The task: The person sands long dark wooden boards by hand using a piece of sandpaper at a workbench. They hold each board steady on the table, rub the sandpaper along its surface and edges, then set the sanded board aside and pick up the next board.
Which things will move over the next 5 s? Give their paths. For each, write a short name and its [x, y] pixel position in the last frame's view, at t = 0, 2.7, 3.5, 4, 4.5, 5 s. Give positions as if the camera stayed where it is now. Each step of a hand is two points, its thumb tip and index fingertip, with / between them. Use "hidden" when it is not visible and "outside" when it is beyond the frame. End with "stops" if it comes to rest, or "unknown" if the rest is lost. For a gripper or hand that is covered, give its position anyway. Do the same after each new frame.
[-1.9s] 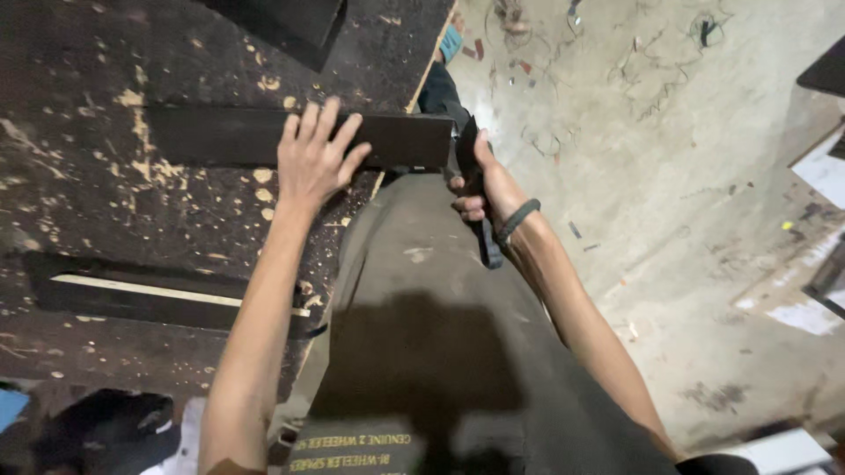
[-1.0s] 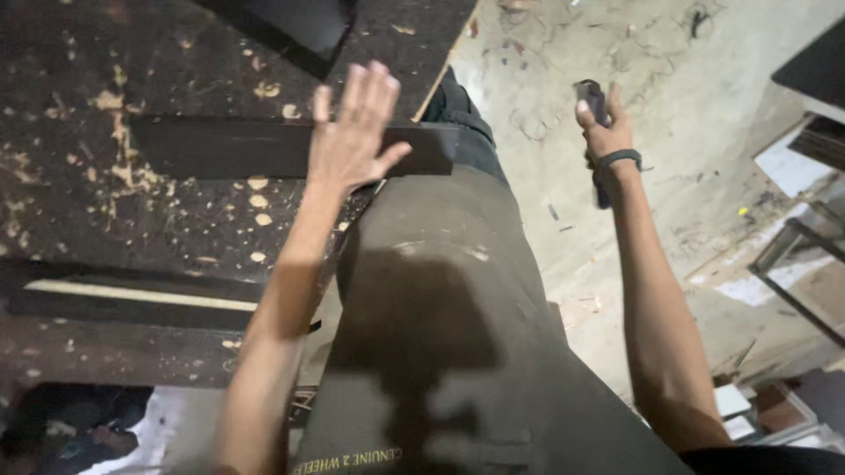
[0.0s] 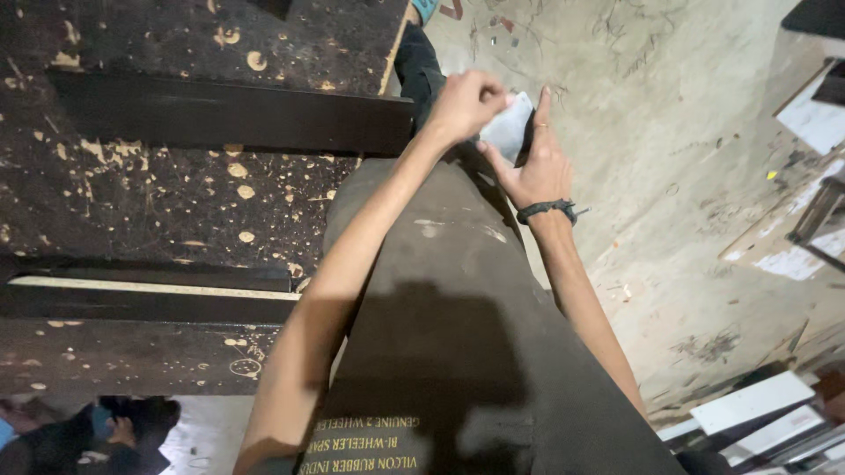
metal scraper with black handle: [510, 135] [458, 45] [411, 138] [404, 91] [414, 94] [486, 30]
narrow dark wooden board: [238, 113] [241, 96] [309, 105] [299, 139] [299, 132] [300, 131]
left hand: [521, 90]/[508, 73] [167, 44]/[99, 124] [337, 142]/[330, 24] [348, 33]/[340, 17] [358, 48]/[360, 30] unknown
right hand: [481, 148]/[554, 87] [446, 75]/outside [404, 158]/[410, 87] [393, 99]/[425, 48] [399, 99]/[421, 44] [375, 33]/[402, 12]

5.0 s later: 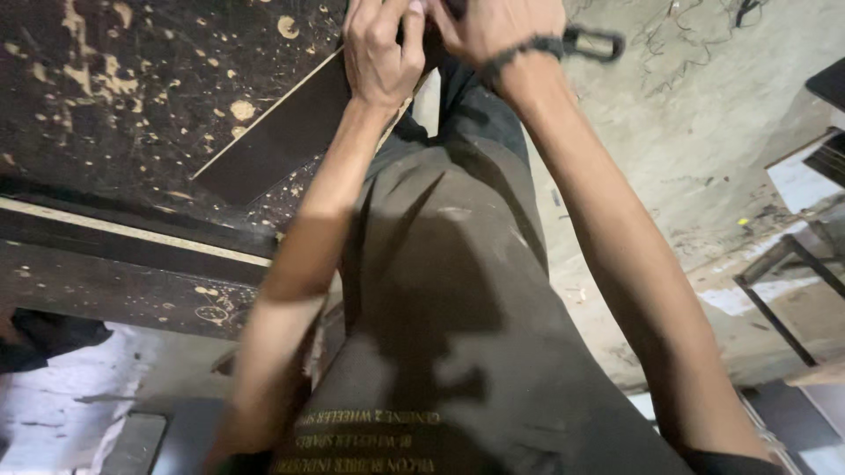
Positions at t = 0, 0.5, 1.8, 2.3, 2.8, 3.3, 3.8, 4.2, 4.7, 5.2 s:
metal scraper with black handle: [548, 40] [622, 168] [599, 128] [600, 84] [595, 121] [513, 134] [493, 121] [495, 64] [457, 90] [548, 54]
narrow dark wooden board: [324, 101] [323, 101] outside stops
narrow dark wooden board: [132, 243] [132, 243] [132, 243] [134, 216] [133, 114] [379, 79] [408, 82] [418, 84] [428, 98] [418, 75]
right hand: [429, 9]/outside [643, 121]/[646, 120] [571, 101]/[589, 125] [608, 28]/[598, 73] [583, 52]/[613, 40] [563, 84]/[500, 111] [538, 49]/[489, 73] outside/[480, 25] [509, 21]/[456, 46] [550, 30]/[565, 41]

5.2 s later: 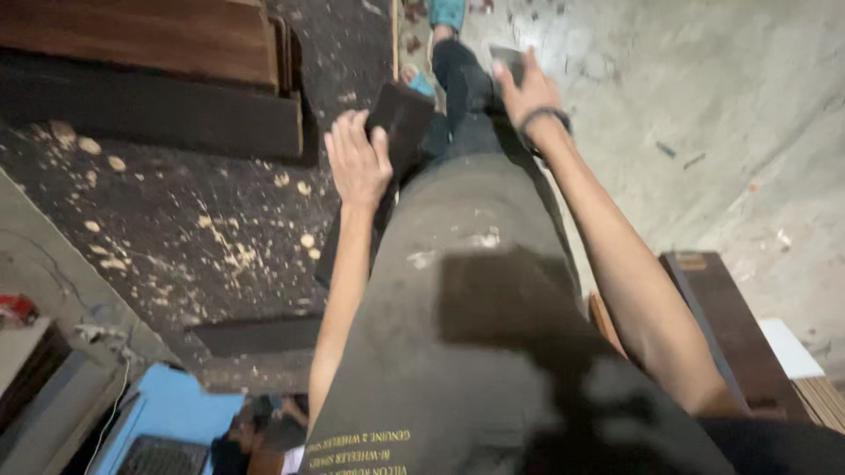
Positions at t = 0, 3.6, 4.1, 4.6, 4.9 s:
metal scraper with black handle: [510, 74] [501, 113] [488, 93] [475, 74] [548, 94]
narrow dark wooden board: [374, 182] [362, 180] [327, 204] [280, 234] [254, 237]
right hand: [496, 61]/[522, 53] [475, 134]/[452, 113] unknown

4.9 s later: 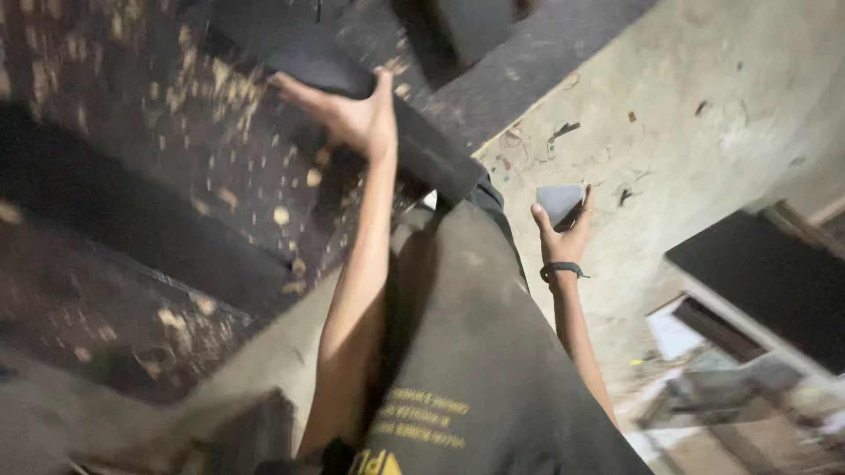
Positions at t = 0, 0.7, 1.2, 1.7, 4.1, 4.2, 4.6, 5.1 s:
metal scraper with black handle: [561, 211] [544, 263] [501, 232] [544, 252] [440, 108] [510, 175] [542, 242] [486, 213]
narrow dark wooden board: [350, 92] [389, 132] [371, 144] [372, 147] hidden [405, 121] [430, 77] [432, 168]
left hand: [383, 63]/[271, 72] [403, 166]/[434, 155] [428, 151]/[437, 102] [436, 157]/[447, 106] unknown
right hand: [533, 203]/[595, 179] [576, 253]/[538, 254] [517, 195]/[493, 226] [556, 222]/[534, 234] [418, 102]/[442, 44] [491, 179]/[519, 139] [526, 236]/[555, 214] [476, 215]/[507, 187]

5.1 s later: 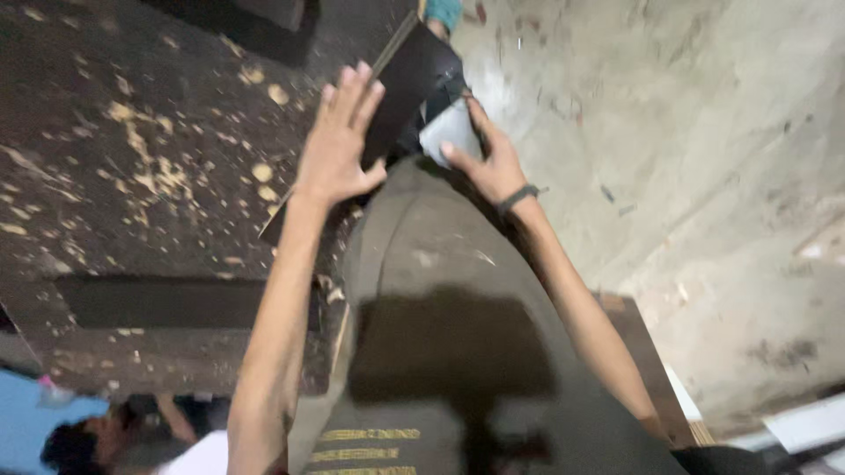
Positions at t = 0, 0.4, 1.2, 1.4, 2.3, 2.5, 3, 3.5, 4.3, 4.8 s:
metal scraper with black handle: [453, 136] [442, 96] [471, 114] [473, 104] [657, 90] [631, 94] [559, 62] [560, 68] [409, 42] [432, 129]
narrow dark wooden board: [359, 132] [347, 153] [345, 136] [339, 135] [352, 156] [346, 150] [247, 37] outside outside outside
wider dark wooden board: [178, 302] [178, 302] [178, 302] [178, 302] [178, 302] [178, 302] [178, 302] [178, 302] [175, 289] [195, 220]
left hand: [383, 162]/[377, 81] [399, 50]/[391, 37] [407, 56]/[410, 31] [408, 54]/[414, 28] [449, 14]/outside [448, 59]/[400, 8] [318, 100]/[231, 90] outside [260, 235]/[238, 297] [317, 153]/[277, 218]
right hand: [440, 146]/[464, 90] [429, 106]/[462, 54] [454, 120]/[489, 73] [457, 113]/[480, 63] [660, 28]/[656, 47] [620, 48]/[638, 31] [533, 42]/outside [537, 57]/[568, 10] [410, 70]/outside [381, 100]/[388, 86]

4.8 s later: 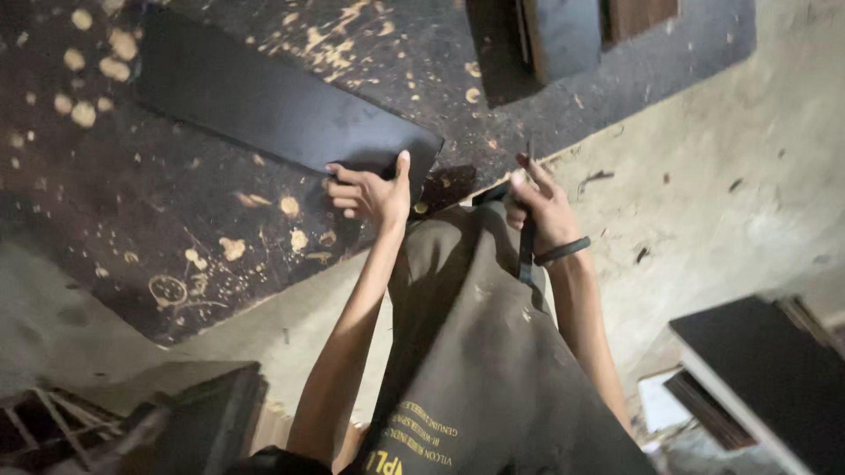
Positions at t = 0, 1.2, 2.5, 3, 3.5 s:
metal scraper with black handle: [528, 218] [484, 177] [425, 95] [378, 82] [431, 129]
wider dark wooden board: [284, 108] [285, 132] [284, 104] stops
left hand: [405, 154]/[322, 166] [424, 149]/[423, 104] [484, 147]/[494, 120] [439, 226]/[440, 216] [385, 234]/[352, 215]
right hand: [523, 175]/[518, 169] [487, 144]/[474, 179] [412, 123]/[440, 47] [382, 116]/[387, 47] [422, 152]/[439, 105]

